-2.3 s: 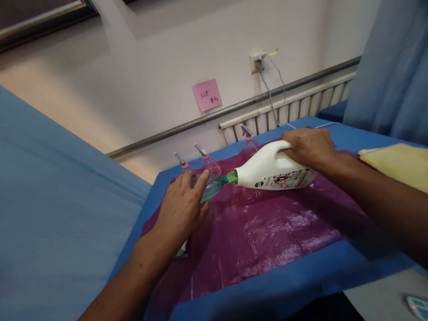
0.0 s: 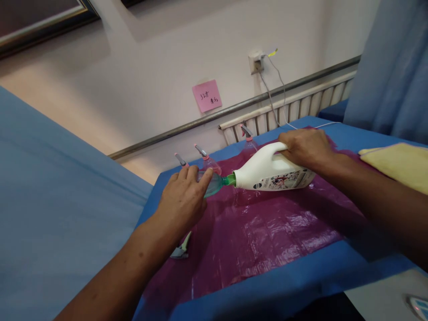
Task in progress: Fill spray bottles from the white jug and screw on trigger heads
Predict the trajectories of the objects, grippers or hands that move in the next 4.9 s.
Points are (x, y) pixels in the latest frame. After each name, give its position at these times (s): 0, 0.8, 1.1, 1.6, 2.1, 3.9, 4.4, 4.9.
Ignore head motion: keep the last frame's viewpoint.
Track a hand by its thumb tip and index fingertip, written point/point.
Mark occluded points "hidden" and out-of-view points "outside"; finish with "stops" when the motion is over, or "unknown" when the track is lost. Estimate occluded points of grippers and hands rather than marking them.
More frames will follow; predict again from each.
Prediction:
white jug with green spout: (276, 172) (277, 172) (277, 172) (279, 170) (282, 168) (290, 164) stops
teal spray bottle: (211, 185) (215, 183) (216, 183) (222, 179) hidden hidden (243, 193) (239, 194)
gray and pale green trigger head: (180, 251) (180, 251) (180, 251) (180, 251) (180, 251) (180, 251) (183, 259) (211, 161)
left hand: (197, 196)/(211, 172) (198, 188)/(215, 169) (198, 187)/(216, 170) (204, 178)/(221, 169) (215, 172)/(227, 166) unknown
right hand: (279, 149)/(284, 147) (278, 149)/(283, 147) (278, 148)/(282, 146) (279, 149)/(281, 146) (283, 146)/(284, 145) (216, 238)/(202, 240) (179, 249)/(181, 250) (204, 175)/(194, 164)

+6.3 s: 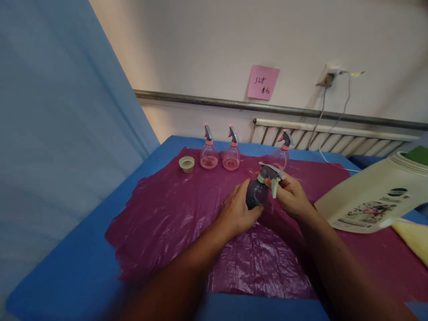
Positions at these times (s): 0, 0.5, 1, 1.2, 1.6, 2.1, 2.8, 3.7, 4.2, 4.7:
gray and pale green trigger head: (270, 175) (263, 178) (262, 177) (263, 177) (268, 177) (261, 175) stops
left hand: (261, 207)/(255, 183) (261, 207)/(256, 184) (260, 207)/(259, 188) (260, 207)/(257, 187) (261, 207)/(257, 188) (261, 206)/(259, 183) (263, 204)/(254, 174) (258, 199)/(256, 174) stops
right hand: (262, 181)/(260, 175) (260, 182)/(263, 176) (261, 181)/(267, 178) (261, 181)/(263, 176) (262, 184)/(260, 178) (253, 181)/(259, 175) (251, 180)/(261, 178) (264, 181)/(263, 162) (256, 184)/(263, 161) (263, 183)/(267, 163)

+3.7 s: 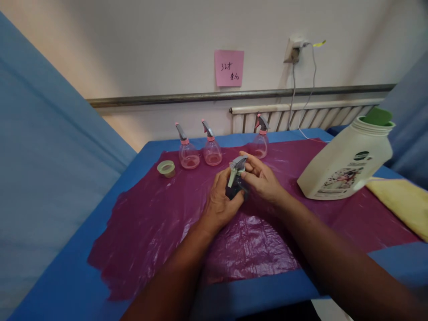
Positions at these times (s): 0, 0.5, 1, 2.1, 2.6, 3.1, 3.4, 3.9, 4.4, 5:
teal spray bottle: (234, 187) (235, 188) (236, 187) (236, 146) stops
gray and pale green trigger head: (237, 167) (238, 166) (238, 166) (245, 121) (241, 126) stops
clear pink spray bottle: (213, 153) (213, 153) (213, 153) (213, 153) (213, 153) (212, 157) (221, 161) (241, 190) (243, 190) (245, 190)
gray and pink trigger head: (208, 129) (208, 129) (208, 129) (208, 129) (208, 129) (209, 132) (223, 132) (245, 165) (241, 171) (261, 154)
left hand: (241, 192)/(234, 168) (243, 191)/(237, 168) (242, 193)/(236, 169) (245, 201)/(245, 182) (245, 201)/(245, 184) (240, 202)/(243, 189) (237, 191)/(230, 174) (251, 200)/(235, 177) unknown
right hand: (240, 173)/(238, 154) (234, 178)/(239, 153) (240, 175)/(243, 155) (237, 131)/(243, 127) (238, 135)/(247, 118) (205, 144)/(210, 141) (214, 146)/(220, 143) (236, 180)/(241, 172) (242, 178)/(248, 153) (250, 164)/(255, 151)

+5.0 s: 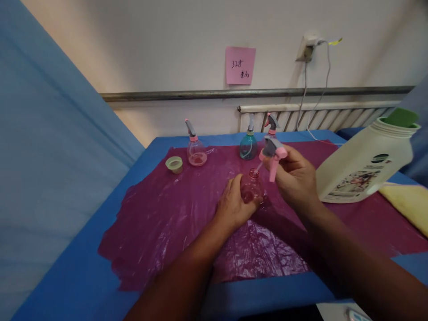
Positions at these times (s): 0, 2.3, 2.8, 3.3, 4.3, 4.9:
white jug with green spout: (362, 167) (362, 167) (348, 164) (336, 161) (312, 165) (312, 165)
clear pink spray bottle: (251, 188) (248, 185) (248, 186) (248, 186) (224, 172) (224, 168)
gray and pink trigger head: (274, 152) (195, 225) stops
left hand: (260, 198)/(246, 175) (254, 193)/(239, 171) (253, 195)/(239, 171) (253, 195)/(238, 171) (232, 177)/(216, 160) (229, 182)/(215, 153)
right hand: (262, 161)/(267, 148) (387, 158)/(407, 155) unknown

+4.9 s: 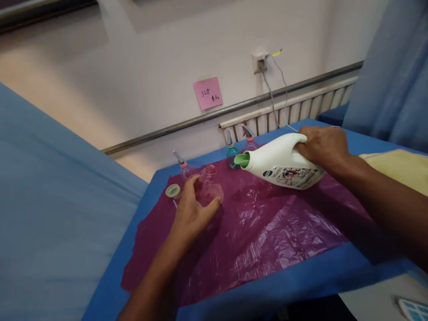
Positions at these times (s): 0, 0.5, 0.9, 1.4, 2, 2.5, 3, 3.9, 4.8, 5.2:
white jug with green spout: (286, 163) (280, 167) (278, 168) (277, 169) (277, 170) stops
left hand: (217, 198)/(201, 176) (212, 199)/(208, 174) (209, 202)/(209, 175) (206, 201)/(210, 173) (204, 199)/(210, 170) (204, 199)/(209, 169) (204, 202)/(211, 171) (206, 200)/(213, 170) stops
right hand: (296, 141)/(301, 140) (289, 145)/(293, 143) (284, 147)/(287, 145) (284, 147)/(286, 146) (284, 147)/(285, 146) (282, 147)/(284, 147) (280, 149)/(282, 149) stops

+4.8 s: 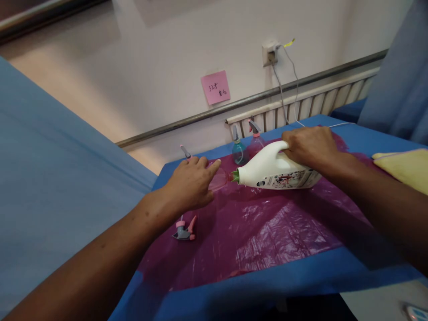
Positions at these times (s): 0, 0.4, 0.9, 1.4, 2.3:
clear pink spray bottle: (217, 180) (217, 179) (218, 177) (220, 176) (228, 170)
left hand: (210, 190)/(219, 163) (209, 189)/(220, 163) (209, 187)/(222, 162) (210, 184)/(224, 160) (217, 174)/(229, 161)

